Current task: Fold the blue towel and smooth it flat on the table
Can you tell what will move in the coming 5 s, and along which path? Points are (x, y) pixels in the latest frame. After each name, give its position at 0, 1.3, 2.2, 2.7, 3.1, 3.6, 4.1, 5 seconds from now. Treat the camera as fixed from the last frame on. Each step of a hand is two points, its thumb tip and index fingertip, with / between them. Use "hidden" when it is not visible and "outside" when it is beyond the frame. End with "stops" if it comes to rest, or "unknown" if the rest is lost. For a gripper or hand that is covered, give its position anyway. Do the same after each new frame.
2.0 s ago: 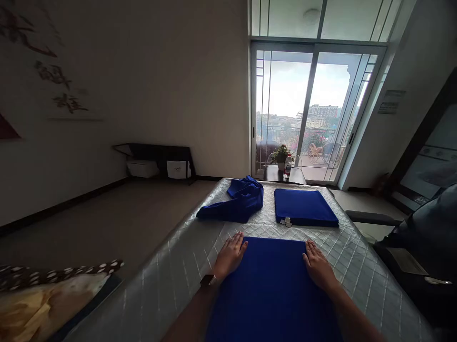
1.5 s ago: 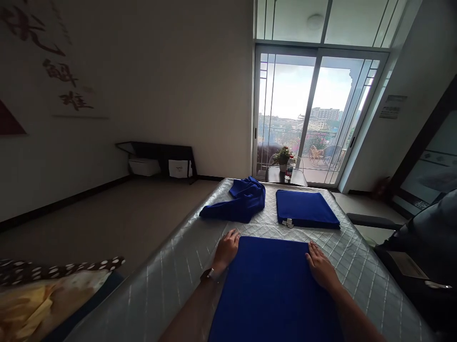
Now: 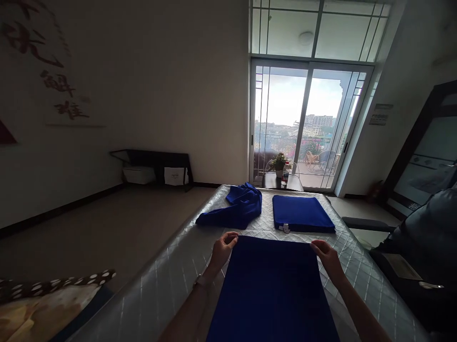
folded blue towel: (273, 288) (283, 283) (274, 286) (272, 294) stops
left hand: (239, 237)/(238, 235) (217, 228)/(213, 225) (239, 245)/(242, 246) (301, 264)/(305, 260) (283, 260)/(279, 247) (250, 250)/(245, 240) stops
right hand: (313, 244)/(312, 243) (355, 245)/(357, 239) (313, 247)/(308, 249) (302, 264)/(300, 250) (302, 261)/(304, 249) stops

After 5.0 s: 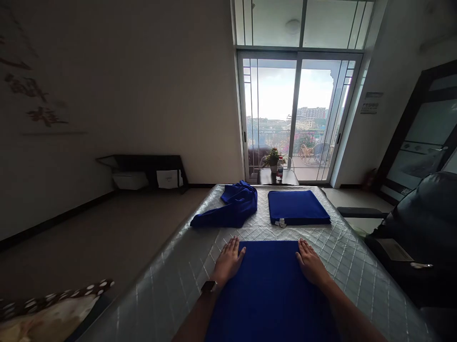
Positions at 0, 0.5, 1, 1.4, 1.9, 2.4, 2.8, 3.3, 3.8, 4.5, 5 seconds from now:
left hand: (244, 249)/(240, 238) (245, 249)/(240, 239) (245, 248)/(238, 238) (308, 267)/(302, 250) (269, 254)/(261, 242) (248, 252)/(239, 240) (248, 252)/(240, 240) (280, 256)/(271, 241) (279, 261)/(273, 247) (246, 260)/(238, 246) (246, 259)/(237, 245)
right hand: (297, 253)/(298, 242) (297, 253)/(298, 241) (297, 253)/(298, 241) (300, 256)/(298, 243) (298, 253)/(299, 242) (298, 254)/(298, 241) (299, 256)/(299, 244) (299, 260)/(301, 247) (299, 260)/(300, 247) (298, 259)/(300, 247) (300, 271)/(302, 256)

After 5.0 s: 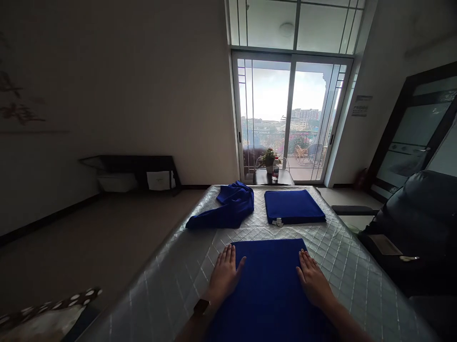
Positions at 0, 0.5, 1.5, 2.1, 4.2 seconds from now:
left hand: (244, 259)/(235, 246) (312, 280)/(304, 257) (264, 268)/(251, 253) (275, 290)/(268, 266) (235, 321)/(227, 291)
right hand: (298, 269)/(300, 254) (301, 272)/(297, 256) (301, 280)/(301, 263) (302, 284)/(303, 267) (295, 273)/(297, 257)

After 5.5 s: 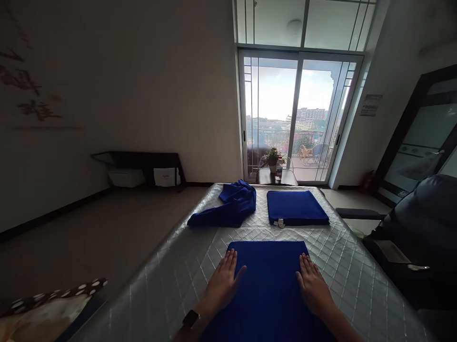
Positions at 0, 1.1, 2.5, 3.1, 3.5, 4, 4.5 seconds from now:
left hand: (243, 269)/(236, 253) (245, 267)/(236, 253) (247, 250)/(241, 240) stops

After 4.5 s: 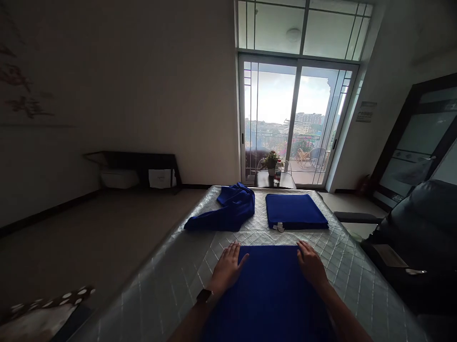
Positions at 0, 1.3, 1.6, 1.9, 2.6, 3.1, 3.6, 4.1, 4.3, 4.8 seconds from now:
left hand: (246, 255)/(240, 244) (299, 262)/(296, 248) (258, 255)/(252, 245) (243, 255)/(235, 244) (243, 254)/(236, 243) (245, 251)/(234, 242) (301, 275)/(294, 257) (240, 260)/(232, 247) stops
right hand: (299, 251)/(296, 242) (296, 261)/(295, 246) (295, 257)/(296, 246) (295, 258)/(296, 246) (294, 261)/(297, 250) (297, 266)/(299, 252) stops

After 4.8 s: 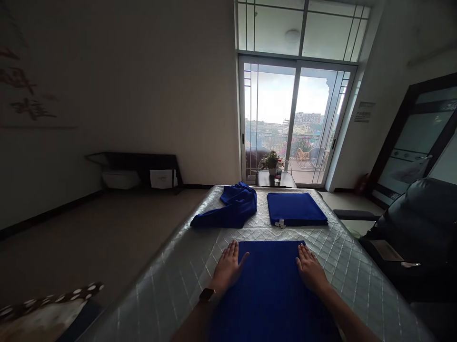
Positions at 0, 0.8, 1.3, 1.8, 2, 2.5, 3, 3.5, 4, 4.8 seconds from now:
left hand: (247, 254)/(239, 242) (251, 251)/(238, 242) (301, 268)/(295, 253) unknown
right hand: (298, 260)/(299, 248) (299, 269)/(301, 255) (301, 271)/(300, 256) (300, 270)/(300, 255) (299, 270)/(300, 256) (296, 250)/(298, 240) (297, 252)/(298, 240) stops

